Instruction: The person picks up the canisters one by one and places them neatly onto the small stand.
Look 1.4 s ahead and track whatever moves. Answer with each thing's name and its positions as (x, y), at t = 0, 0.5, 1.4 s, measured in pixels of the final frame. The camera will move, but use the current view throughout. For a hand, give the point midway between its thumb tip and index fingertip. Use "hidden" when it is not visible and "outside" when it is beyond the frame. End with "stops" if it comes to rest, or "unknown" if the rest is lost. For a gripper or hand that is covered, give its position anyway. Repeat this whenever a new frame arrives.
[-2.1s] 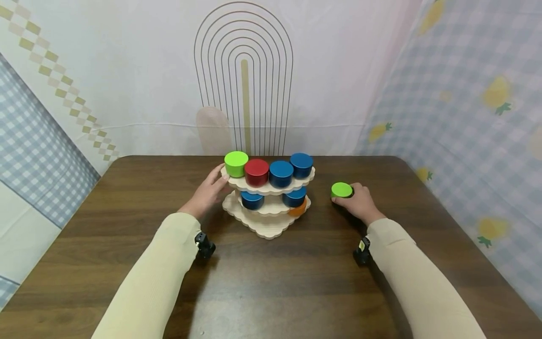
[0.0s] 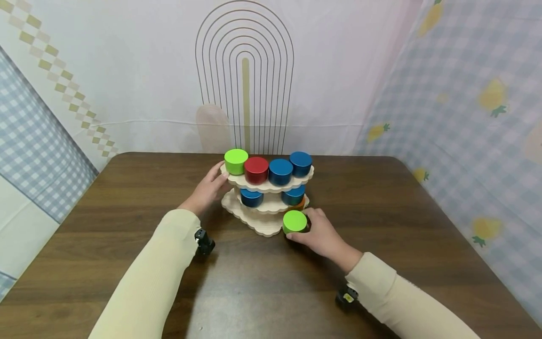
lime green round canister: (295, 223) (284, 226) (277, 224)
right hand: (295, 224) (284, 228) (278, 225)

